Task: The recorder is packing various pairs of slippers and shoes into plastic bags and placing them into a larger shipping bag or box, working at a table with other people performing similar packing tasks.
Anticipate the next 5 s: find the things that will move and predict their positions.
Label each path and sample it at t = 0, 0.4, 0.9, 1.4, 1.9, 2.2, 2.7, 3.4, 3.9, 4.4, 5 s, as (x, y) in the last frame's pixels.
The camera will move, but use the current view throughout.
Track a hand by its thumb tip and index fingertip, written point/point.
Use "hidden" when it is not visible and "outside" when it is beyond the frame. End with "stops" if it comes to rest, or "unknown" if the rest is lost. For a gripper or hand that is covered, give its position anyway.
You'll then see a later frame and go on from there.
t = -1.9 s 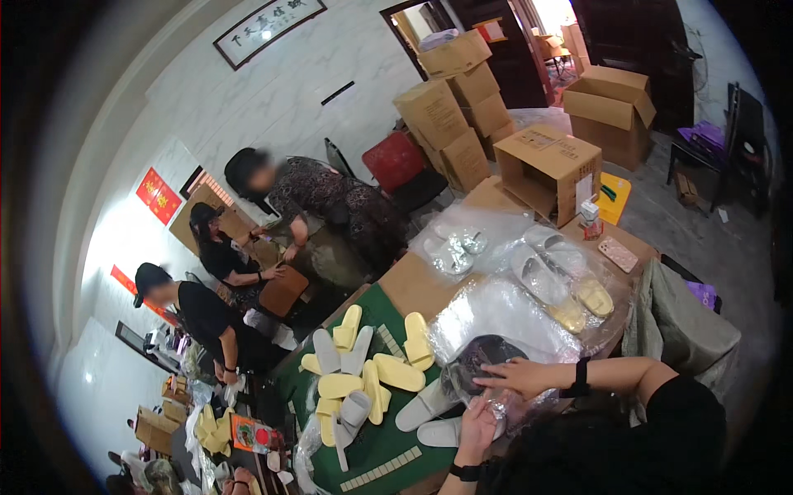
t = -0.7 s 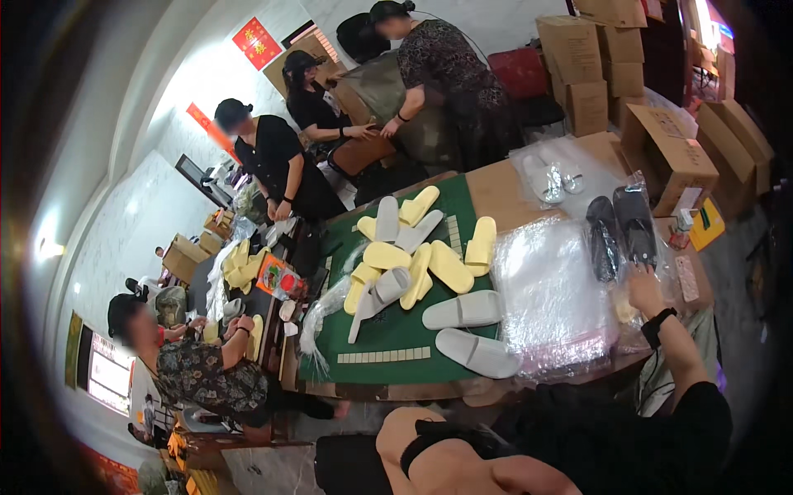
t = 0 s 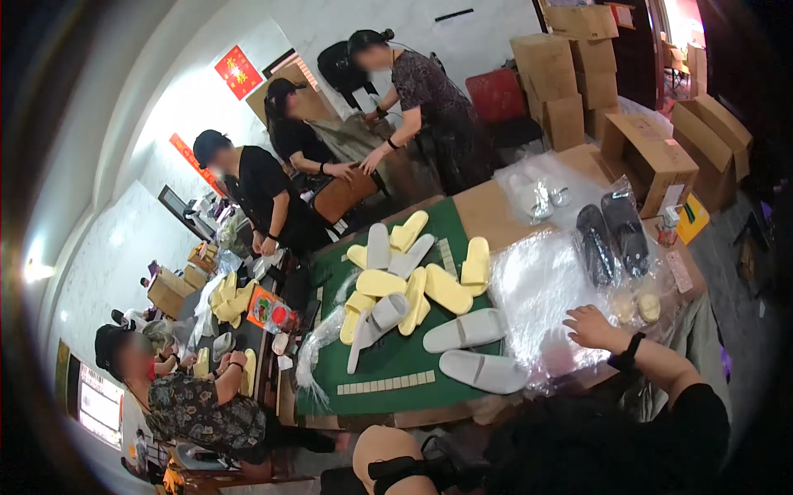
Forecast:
first pair of grey slippers: (475, 351) (475, 351) (480, 353) (462, 358) (551, 293) (553, 319) (554, 321) (538, 324) (578, 329) (535, 401) (557, 366)
first clear plastic bag: hidden hidden hidden hidden hidden hidden (546, 299) (526, 310) (518, 320) (524, 316) (517, 313)
right hand: (572, 337)/(566, 324) (545, 376)/(543, 363) (553, 388)/(555, 375) (539, 376)/(542, 366) (574, 321)/(588, 295) (570, 341)/(571, 330) (539, 336)/(550, 318) (540, 331)/(545, 322) (589, 333)/(594, 320) (555, 390)/(549, 391) (543, 373)/(547, 364)

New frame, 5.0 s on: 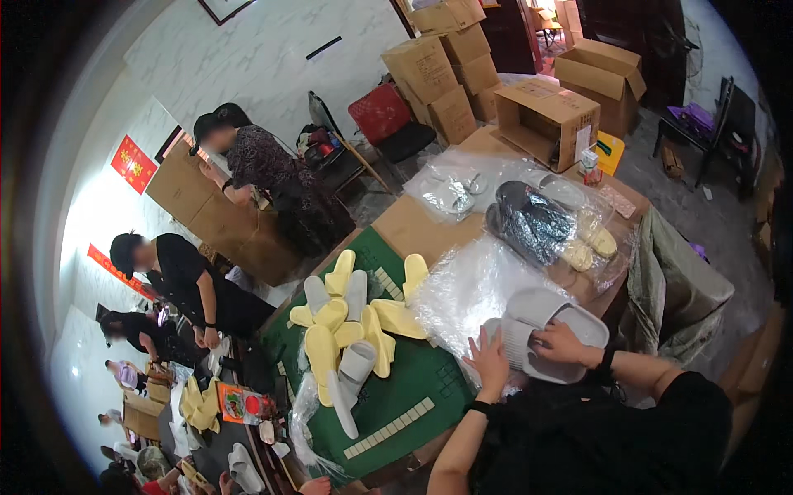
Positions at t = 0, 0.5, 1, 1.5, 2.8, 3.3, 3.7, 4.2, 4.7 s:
first pair of grey slippers: (545, 337) (490, 316) (526, 348) (551, 196) (540, 211) (532, 183) (529, 201) (530, 194) (530, 194)
first clear plastic bag: (483, 307) (501, 306) (526, 346) (549, 193) (546, 218) (538, 191) (533, 204) (534, 198) (534, 198)
left hand: (501, 343)/(497, 328) (521, 353)/(524, 333) (532, 344)/(531, 325) (531, 338)/(522, 323) (543, 255)/(543, 252) (531, 301)/(519, 296) (521, 339)/(508, 334) (509, 347)/(498, 337) (383, 391)/(384, 392)
right hand: (536, 349)/(535, 339) (497, 337)/(487, 320) (515, 348)/(509, 342) (523, 224)/(523, 218) (567, 232)/(569, 233) (565, 180)/(561, 183) (575, 194)/(576, 189) (519, 316)/(509, 310) (485, 377)/(472, 360)

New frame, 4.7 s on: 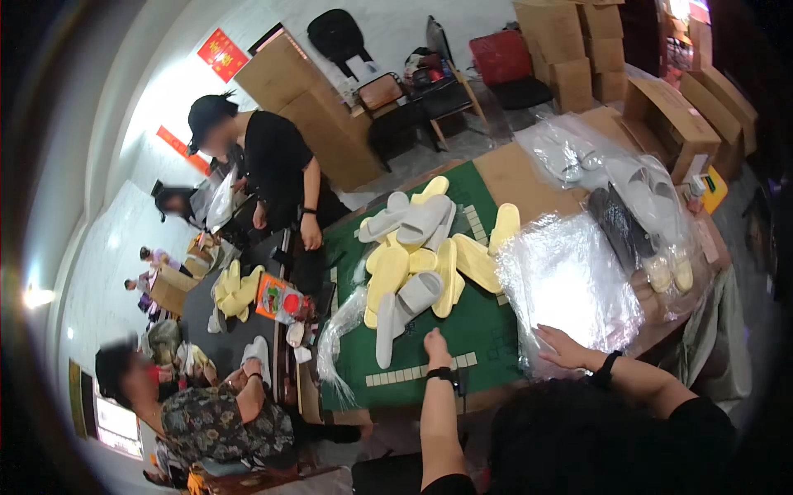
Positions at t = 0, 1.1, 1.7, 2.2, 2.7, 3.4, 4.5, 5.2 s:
second pair of grey slippers: (406, 307) (415, 275) (580, 296) (575, 300) (570, 295) (583, 300) (580, 314) (567, 309)
left hand: (433, 329)/(433, 329) (375, 304)/(383, 281) (556, 311)/(555, 304) (561, 361)/(561, 352) (567, 342)/(566, 329) (561, 323)/(560, 316) (545, 331)/(545, 331) (559, 376)/(563, 359)
right hand: (539, 355)/(534, 332) (527, 359)/(527, 342) (578, 351)/(578, 347) (545, 320)/(558, 322) (583, 307)/(560, 313) (585, 317)/(577, 325) (587, 328)/(587, 318) (563, 325)/(564, 313)

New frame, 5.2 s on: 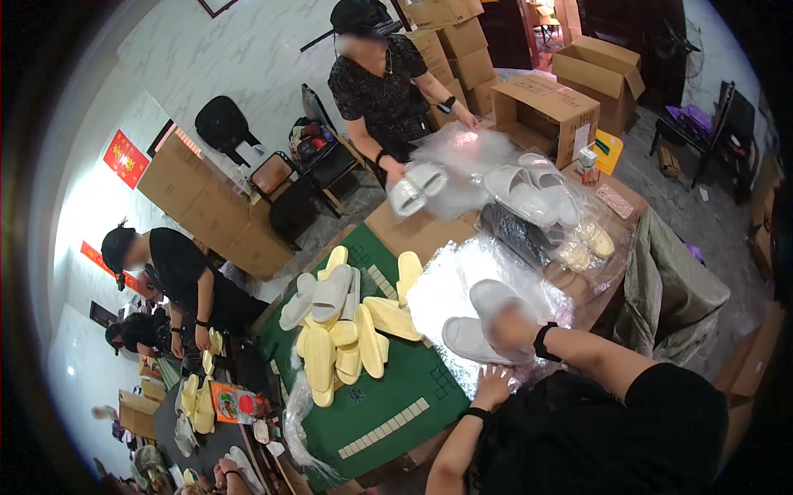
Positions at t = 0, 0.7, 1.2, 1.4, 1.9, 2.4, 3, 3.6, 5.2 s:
second pair of grey slippers: (493, 327) (499, 314) (543, 351) (536, 330) (532, 316) (500, 307) (495, 308) (474, 313) (480, 336)
third pair of grey slippers: hidden hidden hidden hidden hidden (303, 402) (303, 402) (303, 402) (310, 342)
second clear plastic bag: (487, 304) (487, 304) (482, 310) (478, 316) (478, 321) (486, 310) (490, 320) (466, 332) (467, 342)
left hand: (514, 386)/(512, 369) (502, 372)/(506, 352) (486, 336)/(486, 324) (483, 330)/(482, 318) (482, 324)/(475, 310) (515, 337)/(517, 318) (484, 357)/(470, 336) (490, 357)/(487, 338) (293, 354)/(288, 345)
right hand: (495, 342)/(493, 331) (511, 316)/(503, 311) (559, 339)/(556, 342) (542, 330)/(539, 328) (537, 331)/(536, 321) (511, 331)/(513, 321) (494, 321)/(500, 311) (505, 366)/(490, 333) (515, 307)/(496, 314)

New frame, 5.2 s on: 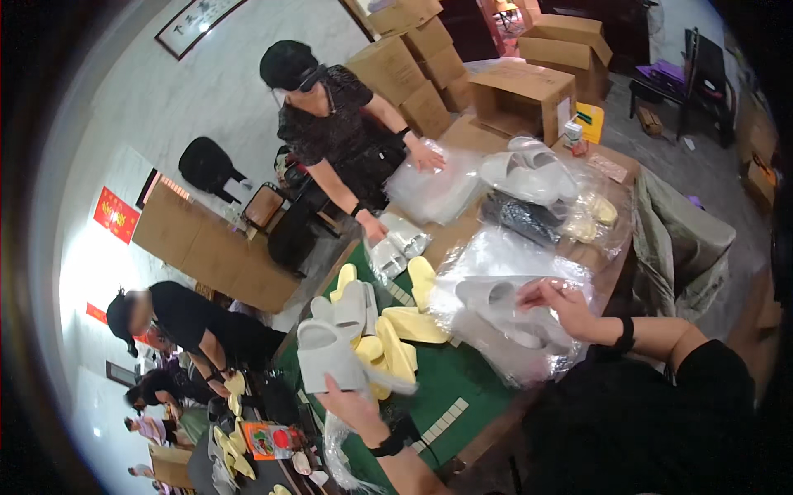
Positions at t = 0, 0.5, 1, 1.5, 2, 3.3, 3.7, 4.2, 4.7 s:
first pair of grey slippers: (527, 173) (527, 173) (527, 173) (527, 173) (527, 173) (527, 182) (532, 171) (668, 204) (670, 263)
second pair of grey slippers: (514, 322) (714, 246) (755, 296) (740, 313) (692, 274) hidden hidden hidden hidden
third pair of grey slippers: (341, 361) (518, 266) (529, 266) stops
first clear plastic bag: (532, 177) (532, 177) (532, 177) (532, 177) (532, 177) (533, 186) (538, 173) (675, 208) (673, 266)
second clear plastic bag: (518, 324) (716, 248) (756, 297) (741, 315) (694, 277) hidden hidden hidden hidden
green woven sack: (677, 245) (677, 245) (677, 245) (674, 246) (674, 246) (681, 233) (682, 236) (691, 228) (682, 243)
left hand: (325, 376)/(318, 369) (520, 298)/(489, 290) (661, 312)/(655, 290) (660, 307)/(660, 298) (636, 322)/(634, 320) (638, 316)/(635, 311) (636, 315)/(633, 310) (647, 307)/(653, 298) (638, 320)/(654, 308)
right hand: (543, 286)/(525, 297) (748, 248)/(732, 246) (774, 285)/(764, 287) (756, 319)/(745, 326) (697, 263)/(691, 276) (567, 188)/(566, 184) (549, 142)/(548, 139) (714, 195)/(706, 188) (683, 258)/(681, 260)

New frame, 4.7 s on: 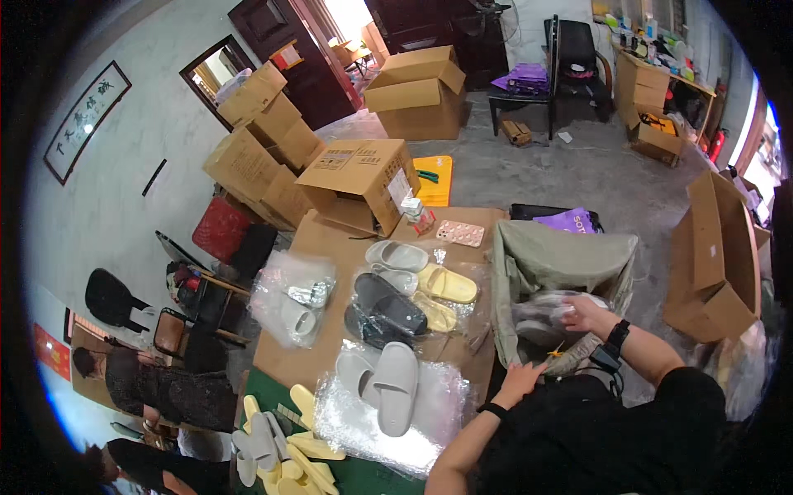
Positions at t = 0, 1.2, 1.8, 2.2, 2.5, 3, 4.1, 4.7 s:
bagged pair of black slippers: (385, 311) (385, 311) (400, 326) (413, 318) (424, 298) (567, 336) hidden hidden
bagged pair of yellow slippers: (440, 297) (440, 297) (447, 289) (433, 266) (415, 227) (584, 278) hidden hidden
bagged pair of pale grey slippers: (396, 260) (396, 260) (406, 272) (403, 268) (379, 245) (549, 299) hidden hidden
green woven sack: (560, 287) (551, 272) (554, 272) (565, 274) (557, 281) (557, 291) (555, 285) (564, 292)
left hand: (530, 381)/(545, 363) (520, 390)/(524, 372) (518, 391)/(523, 376) (517, 391)/(522, 374) (515, 389)/(517, 378) (517, 382)/(521, 374) (529, 349)/(541, 337) (522, 377)/(527, 371)
right hand: (566, 301)/(565, 303) (412, 278)/(408, 272) (449, 304)/(456, 297) (438, 291)/(436, 280) (441, 258)/(436, 252) (610, 298)/(600, 292) (586, 349)/(587, 347) (598, 357)/(601, 355)

